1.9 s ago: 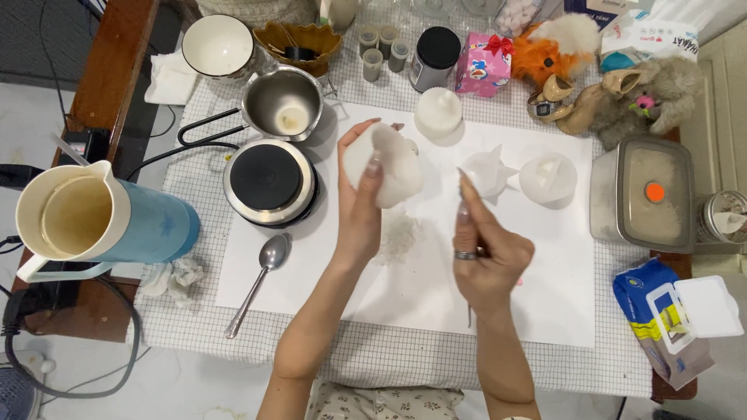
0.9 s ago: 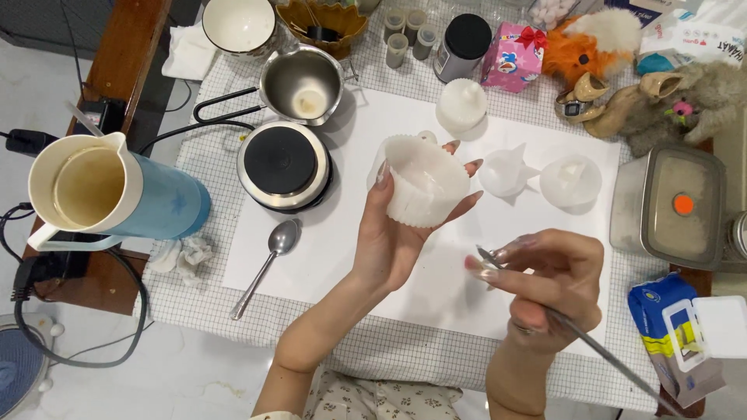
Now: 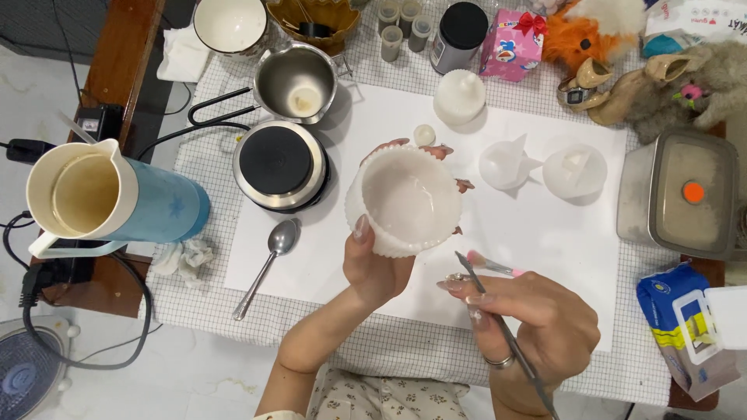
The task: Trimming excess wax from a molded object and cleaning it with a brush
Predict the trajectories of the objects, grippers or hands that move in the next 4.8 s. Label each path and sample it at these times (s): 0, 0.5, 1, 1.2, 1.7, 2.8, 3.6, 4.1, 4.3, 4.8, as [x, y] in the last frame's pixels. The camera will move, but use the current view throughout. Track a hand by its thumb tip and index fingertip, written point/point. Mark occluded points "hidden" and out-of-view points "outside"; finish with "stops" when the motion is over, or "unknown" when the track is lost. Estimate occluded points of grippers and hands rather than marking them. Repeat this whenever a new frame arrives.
white ribbed cup-shaped mold: [405, 201] [410, 206] [431, 224] [437, 228] [420, 255] [406, 228] [384, 156] [431, 223] [438, 238] [435, 297]
metal carving tool: [505, 333] [498, 356] [498, 355] [495, 362] [485, 369] [554, 374] [501, 269] hidden hidden hidden
left hand: [368, 224]/[396, 174] [379, 231]/[431, 164] [399, 261]/[422, 175] [416, 271]/[429, 183] [424, 300]/[416, 275] [364, 257]/[399, 172] [402, 214]/[321, 110] [439, 273]/[389, 190] [434, 274]/[416, 250] [438, 312]/[425, 299]
right hand: [483, 294]/[482, 296] [458, 332]/[460, 314] [468, 357]/[476, 324] [462, 351]/[482, 327] [451, 352]/[468, 339] [531, 360]/[532, 345] [509, 261]/[551, 256] [495, 274]/[479, 231] [487, 268]/[497, 203] [492, 296]/[475, 222]

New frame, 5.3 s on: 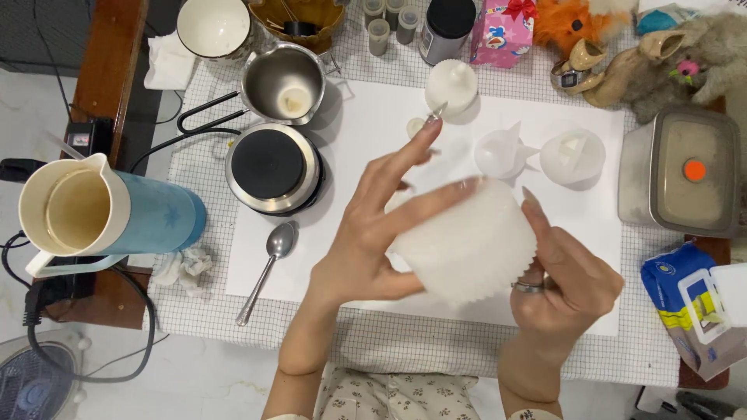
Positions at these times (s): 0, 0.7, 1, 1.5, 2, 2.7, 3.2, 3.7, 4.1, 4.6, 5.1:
white ribbed cup-shaped mold: [465, 241] [427, 230] [427, 237] [417, 246] [419, 243] [426, 244] [430, 243] [436, 238] [430, 251] [436, 263] [438, 265]
metal carving tool: hidden [468, 297] [458, 293] [458, 290] hidden hidden [461, 288] [467, 278] hidden hidden hidden
left hand: [449, 269]/[464, 188] [397, 254]/[448, 182] [390, 243]/[451, 199] [408, 261]/[455, 217] [409, 264]/[456, 234] [419, 257]/[462, 226] [414, 242]/[467, 217] [465, 297]/[451, 192] [463, 293]/[454, 216] [470, 294]/[453, 225] [429, 274]/[463, 233]
right hand: [536, 279]/[534, 205] [446, 293]/[445, 273] [438, 294]/[436, 286] [439, 288]/[433, 290] [436, 296]/[435, 304] [449, 282]/[438, 300] [444, 283]/[436, 287] [454, 279]/[464, 287] [461, 292]/[479, 290] [458, 287]/[486, 301] [471, 269]/[503, 294]

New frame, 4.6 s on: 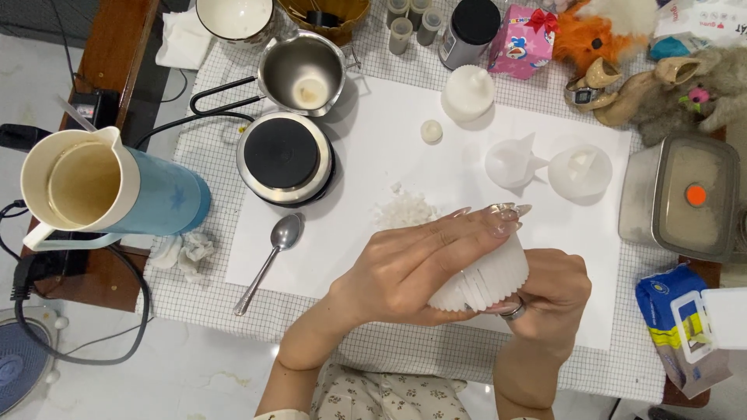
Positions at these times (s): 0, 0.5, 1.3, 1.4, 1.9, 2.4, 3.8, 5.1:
white ribbed cup-shaped mold: [475, 266] [478, 268] [463, 230] [464, 234] [462, 240] [462, 239] [467, 251] [467, 229]
metal carving tool: hidden hidden [487, 270] [486, 273] [483, 280] hidden hidden [511, 269]
left hand: [506, 299]/[498, 229] [470, 276]/[505, 237] [503, 283]/[475, 192] [508, 287]/[477, 192] [498, 303]/[468, 206] [494, 284]/[479, 194] [470, 289]/[479, 221] [518, 275]/[472, 198]
right hand: [485, 291]/[507, 308] [496, 274]/[525, 301] [496, 274]/[487, 272] [495, 278]/[485, 272] [491, 282]/[487, 280] [487, 263]/[481, 269] [479, 287]/[506, 290] [489, 246]/[507, 277]

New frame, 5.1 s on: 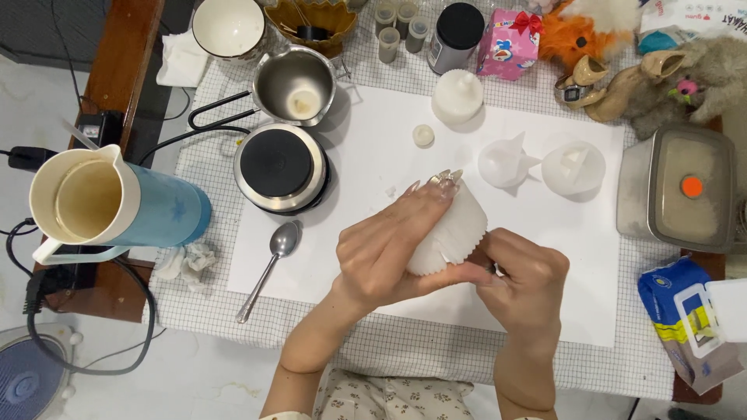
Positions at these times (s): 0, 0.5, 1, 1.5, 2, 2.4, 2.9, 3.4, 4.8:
white ribbed cup-shaped mold: [441, 230] [424, 212] [431, 217] [436, 219] [431, 211] [433, 208] [425, 208] [444, 233] [662, 332]
metal carving tool: [495, 268] [480, 250] [462, 257] [479, 269] [482, 268] [485, 266] [469, 252] [505, 223] [717, 365]
left hand: [494, 273]/[444, 199] [473, 268]/[418, 173] [466, 252]/[428, 176] [482, 253]/[435, 181] [469, 228]/[430, 177] [477, 225]/[436, 173] [458, 259]/[423, 171] [404, 204]/[434, 164] [673, 349]/[703, 302]
right hand: [472, 247]/[492, 276] [466, 244]/[460, 235] [463, 249]/[452, 260] [464, 247]/[449, 262] [467, 245]/[449, 248] [462, 242]/[453, 254] [457, 248]/[450, 237] [467, 259]/[484, 184] [707, 361]/[730, 317]

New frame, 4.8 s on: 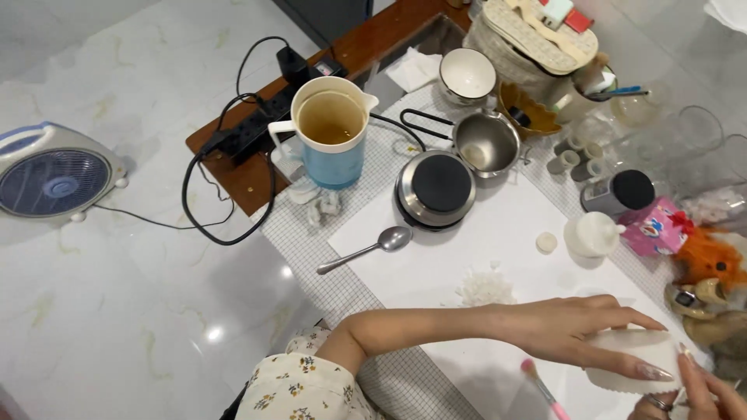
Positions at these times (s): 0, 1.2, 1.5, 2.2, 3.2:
white ribbed cup-shaped mold: [633, 359] [474, 237] [473, 242] [442, 216] [427, 212]
metal carving tool: [679, 399] [546, 283] [507, 280] [540, 289] [516, 264]
left hand: [643, 371]/[666, 335] [483, 284]/[479, 193] [481, 284]/[491, 217] [478, 269]/[421, 172] [394, 212]/[418, 172]
right hand: [671, 396]/[689, 354] [533, 292]/[511, 256] [483, 269]/[484, 265] [624, 275]/[527, 250] [535, 298]/[531, 221]

